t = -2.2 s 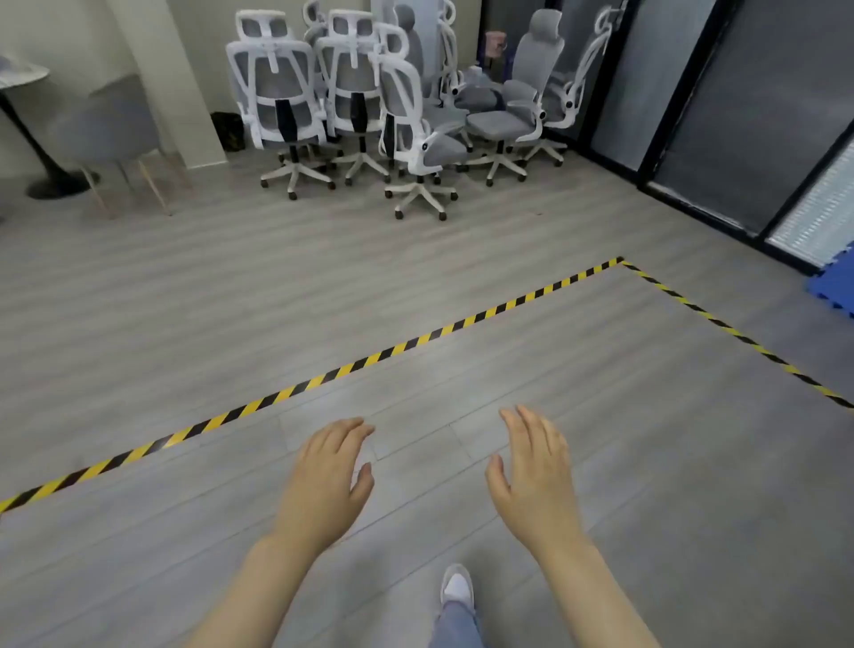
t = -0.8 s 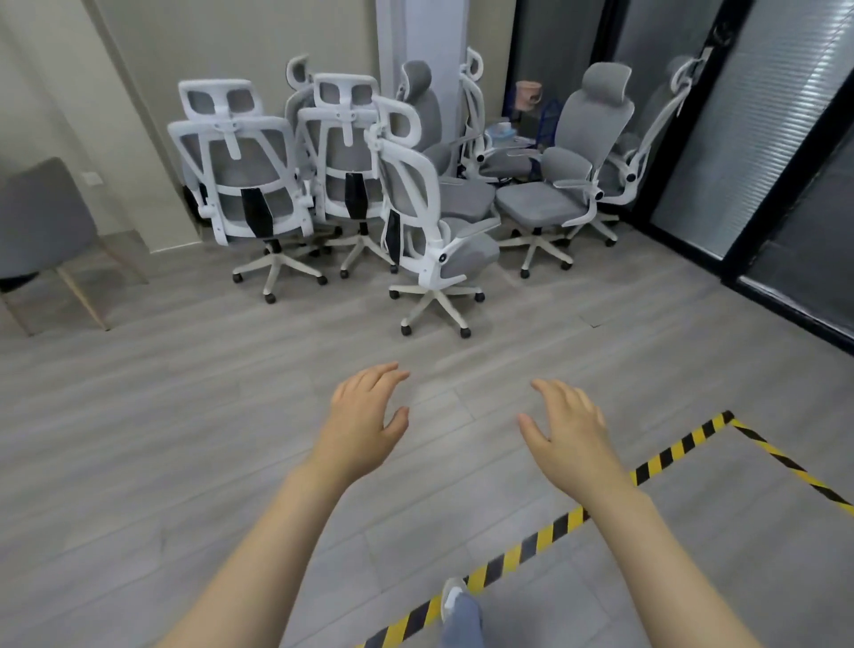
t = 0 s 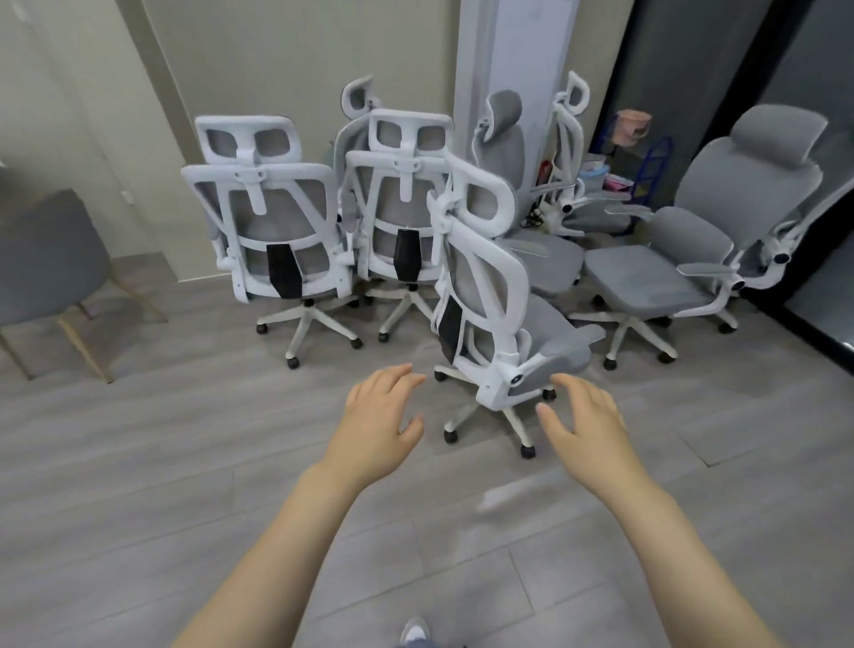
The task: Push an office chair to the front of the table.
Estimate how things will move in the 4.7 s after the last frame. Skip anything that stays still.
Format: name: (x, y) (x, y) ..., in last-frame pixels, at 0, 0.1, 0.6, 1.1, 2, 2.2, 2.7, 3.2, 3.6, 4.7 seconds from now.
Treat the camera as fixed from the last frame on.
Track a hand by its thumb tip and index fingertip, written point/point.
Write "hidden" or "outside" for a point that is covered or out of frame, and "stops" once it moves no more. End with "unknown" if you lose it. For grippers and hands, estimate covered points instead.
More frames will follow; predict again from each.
white and grey office chair: (496, 314) (496, 314) (496, 314) (489, 318) (502, 351) (511, 369) (521, 451) (474, 605) outside hidden
left hand: (418, 415)/(420, 381) (417, 367)/(421, 338) (432, 243)/(434, 225) (451, 172)/(451, 152) (495, 184)/(497, 206) (506, 205)/(488, 211) (530, 274)/(508, 282) (501, 399)/(491, 428) outside unknown
right hand: (543, 408)/(552, 380) (529, 360)/(537, 337) (503, 214)/(510, 201) (481, 178)/(487, 179) (536, 223)/(526, 230) (555, 254)/(541, 260) (556, 356)/(535, 370) (423, 591)/(415, 575) outside unknown

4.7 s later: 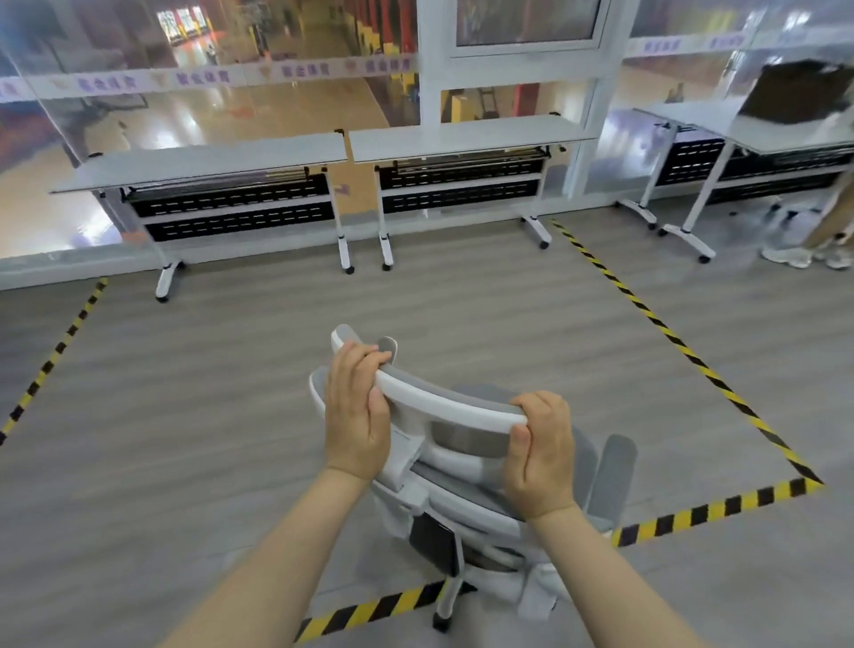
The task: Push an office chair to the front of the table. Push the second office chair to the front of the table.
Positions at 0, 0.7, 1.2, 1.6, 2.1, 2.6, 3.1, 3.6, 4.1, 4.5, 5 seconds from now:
white and grey office chair: (464, 492) (516, 259) (518, 188) (524, 152) (544, 126) (559, 115) (553, 107) (553, 100) (553, 100) hidden hidden
left hand: (373, 379)/(388, 357) (467, 209)/(473, 194) (492, 159)/(498, 143) (504, 129)/(510, 117) (523, 105)/(528, 96) (539, 97)/(544, 83) (542, 97)/(547, 79) (580, 100)/(591, 100) (645, 161)/(651, 167) (679, 229)/(682, 237) (816, 362)/(811, 391)
right hand: (523, 409)/(514, 399) (554, 212)/(548, 217) (560, 147)/(556, 156) (562, 119)/(558, 128) (572, 97)/(568, 101) (585, 87)/(582, 91) (588, 83)/(586, 86) (600, 116)/(603, 114) (643, 178)/(655, 183) (643, 247)/(655, 257) (720, 380)/(730, 403)

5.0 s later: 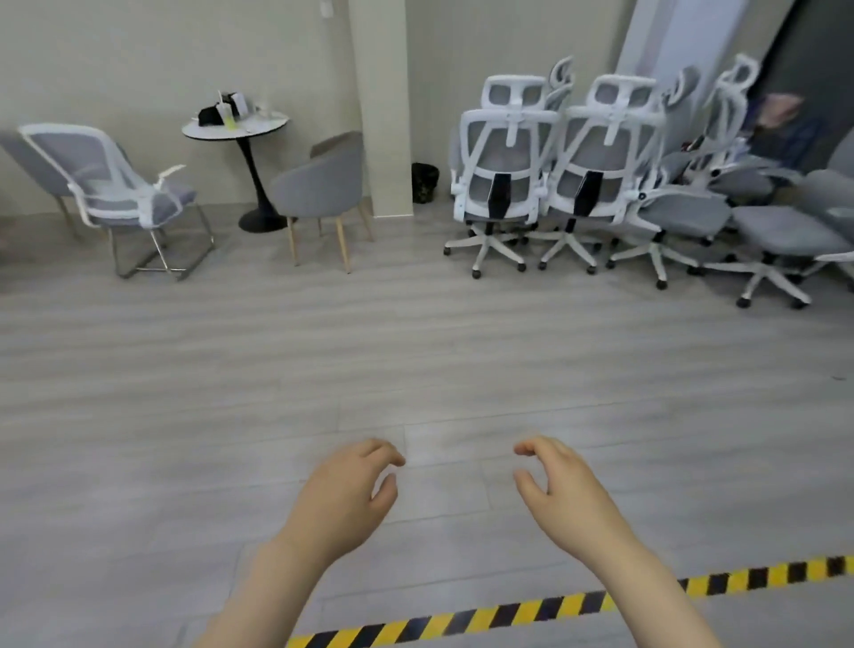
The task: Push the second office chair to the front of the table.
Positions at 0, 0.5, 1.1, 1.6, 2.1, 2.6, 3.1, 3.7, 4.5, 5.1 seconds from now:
white and grey office chair: (502, 174) (502, 174) (502, 174) (502, 174) (502, 174) (496, 175) (493, 180) (495, 185) (488, 210) (495, 235)
left hand: (395, 469)/(404, 460) (467, 299)/(470, 302) (481, 195)/(482, 203) (459, 134)/(459, 140) (471, 111)/(473, 109) (488, 76)/(489, 70) (495, 82)/(499, 78) (485, 79)/(492, 80) (471, 93)/(478, 95) (476, 107)/(485, 106)
right hand: (518, 466)/(514, 446) (542, 295)/(542, 288) (530, 190)/(529, 187) (503, 139)/(503, 138) (508, 111)/(508, 110) (517, 71)/(518, 66) (522, 77)/(519, 80) (512, 77)/(511, 83) (495, 93)/(496, 97) (492, 108)/(495, 111)

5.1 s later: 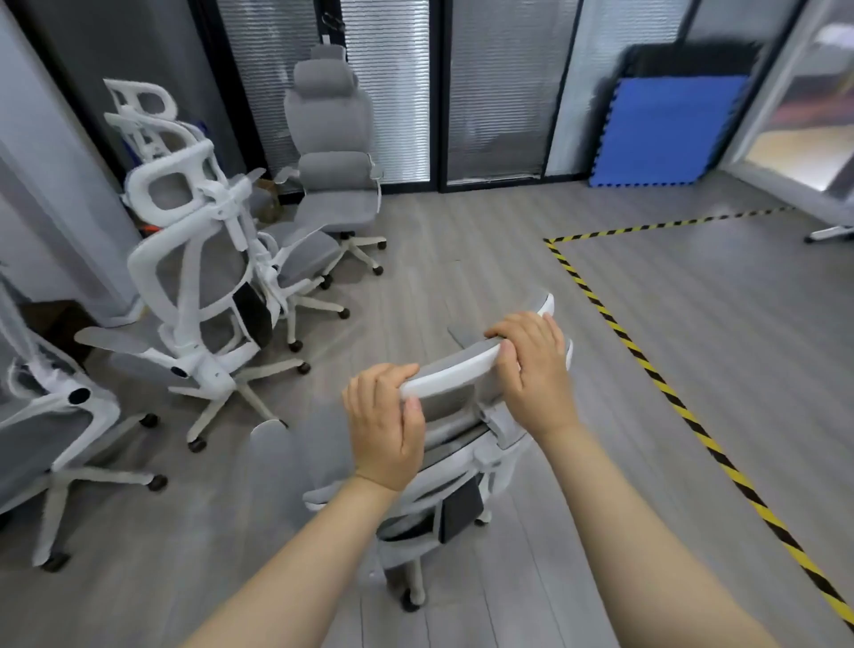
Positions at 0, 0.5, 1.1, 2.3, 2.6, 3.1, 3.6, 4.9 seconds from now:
white and grey office chair: (427, 468) (543, 499) (783, 586) outside outside outside outside outside
left hand: (407, 390)/(412, 365) (565, 411)/(581, 390) outside outside outside outside outside outside
right hand: (511, 342)/(490, 341) (722, 422)/(690, 407) outside outside outside outside outside outside

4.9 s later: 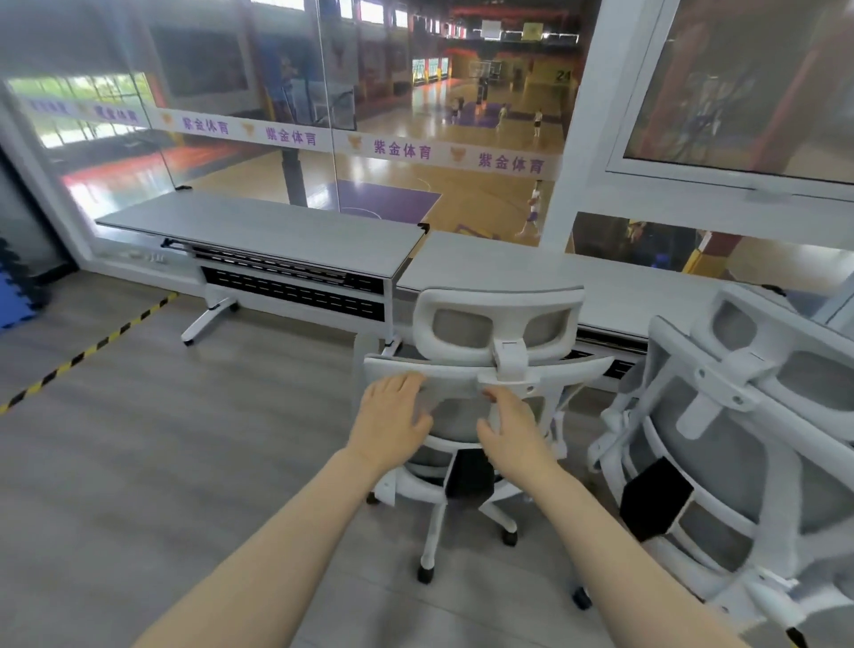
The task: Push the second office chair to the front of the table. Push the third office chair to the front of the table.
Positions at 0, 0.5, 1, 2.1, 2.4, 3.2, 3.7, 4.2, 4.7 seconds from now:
white and grey office chair: (474, 408) (432, 431) (432, 431) hidden hidden hidden hidden hidden hidden
left hand: (426, 414)/(426, 382) (148, 569)/(163, 526) unknown
right hand: (479, 418)/(480, 387) (239, 524)/(233, 485) outside unknown

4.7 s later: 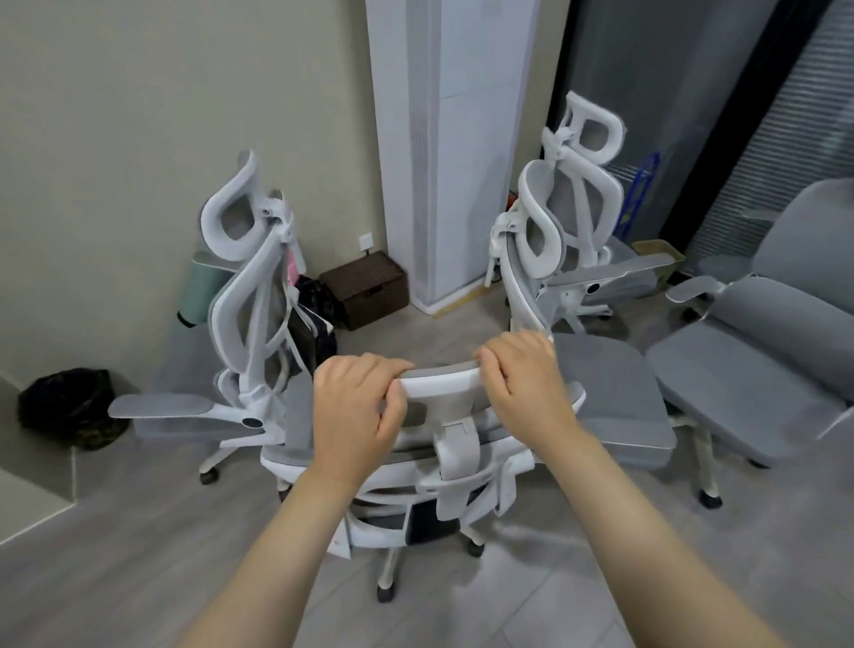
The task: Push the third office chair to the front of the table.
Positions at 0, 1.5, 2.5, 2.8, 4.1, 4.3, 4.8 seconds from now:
white and grey office chair: (420, 468) outside outside hidden hidden hidden hidden

